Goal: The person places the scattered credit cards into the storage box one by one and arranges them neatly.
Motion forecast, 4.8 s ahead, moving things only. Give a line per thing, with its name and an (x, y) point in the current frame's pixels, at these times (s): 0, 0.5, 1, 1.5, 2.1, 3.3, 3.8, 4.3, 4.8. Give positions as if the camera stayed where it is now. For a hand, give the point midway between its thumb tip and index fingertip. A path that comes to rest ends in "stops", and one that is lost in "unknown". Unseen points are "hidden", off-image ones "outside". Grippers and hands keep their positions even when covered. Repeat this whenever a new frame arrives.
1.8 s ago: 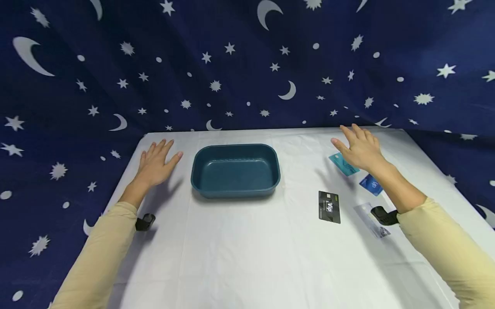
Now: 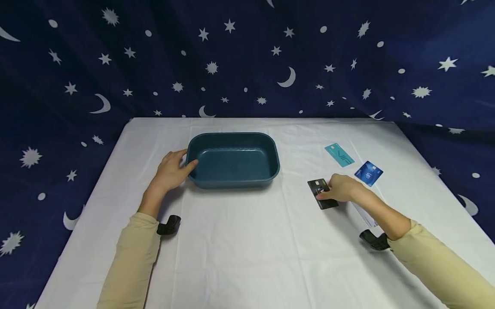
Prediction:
black VIP card: (323, 193) (318, 193) (314, 190) (319, 169) (310, 137) (278, 133) (272, 133) (262, 137) (255, 139)
right hand: (333, 197) (330, 197) (327, 198) (327, 179) (317, 145) (286, 140) (278, 139) (269, 143) (262, 144)

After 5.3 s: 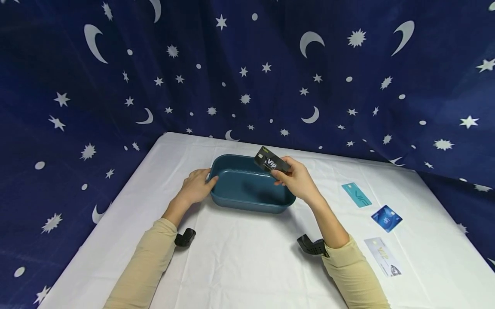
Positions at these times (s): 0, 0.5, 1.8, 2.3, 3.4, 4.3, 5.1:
black VIP card: (272, 163) (265, 167) (257, 173) (256, 177) (249, 180) (240, 178) (234, 180)
right hand: (278, 169) (272, 172) (263, 179) (262, 182) (261, 181) (257, 179) (252, 175)

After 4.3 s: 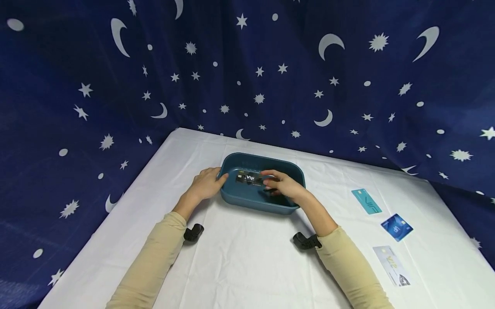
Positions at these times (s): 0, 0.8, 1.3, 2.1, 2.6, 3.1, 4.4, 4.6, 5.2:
right hand: (268, 179) (263, 175) (250, 184) (262, 184) (270, 183) (280, 173) (321, 168) (328, 170) (352, 178)

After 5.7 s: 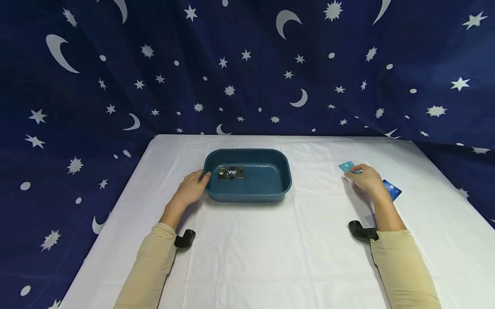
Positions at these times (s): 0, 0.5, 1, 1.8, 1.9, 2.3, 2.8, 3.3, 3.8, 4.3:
turquoise card: (350, 170) (353, 171) (353, 171) (355, 168) (355, 168) (357, 168) (359, 165) (360, 167) (360, 164) (358, 159)
right hand: (358, 172) (371, 177) (371, 179) (372, 176) (372, 175) (375, 173) (377, 171) (378, 173) (378, 170) (376, 164)

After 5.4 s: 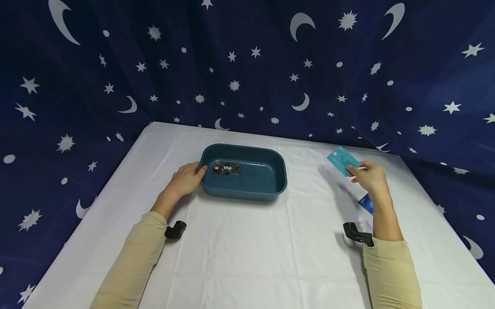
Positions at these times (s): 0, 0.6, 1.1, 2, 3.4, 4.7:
turquoise card: (344, 161) (331, 156) (327, 153) (310, 149) (284, 153) (252, 165)
right hand: (360, 165) (346, 160) (342, 156) (324, 150) (298, 156) (265, 167)

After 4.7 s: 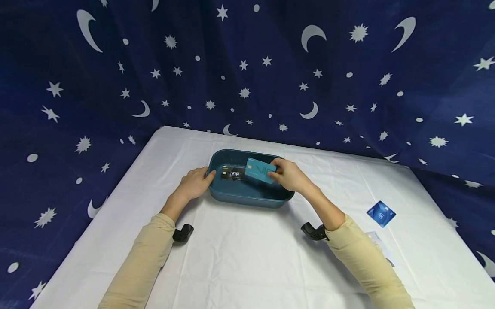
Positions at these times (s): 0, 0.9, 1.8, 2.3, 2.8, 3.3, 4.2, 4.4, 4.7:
turquoise card: (261, 171) (249, 177) (236, 186) (234, 188) stops
right hand: (274, 173) (262, 179) (248, 188) stops

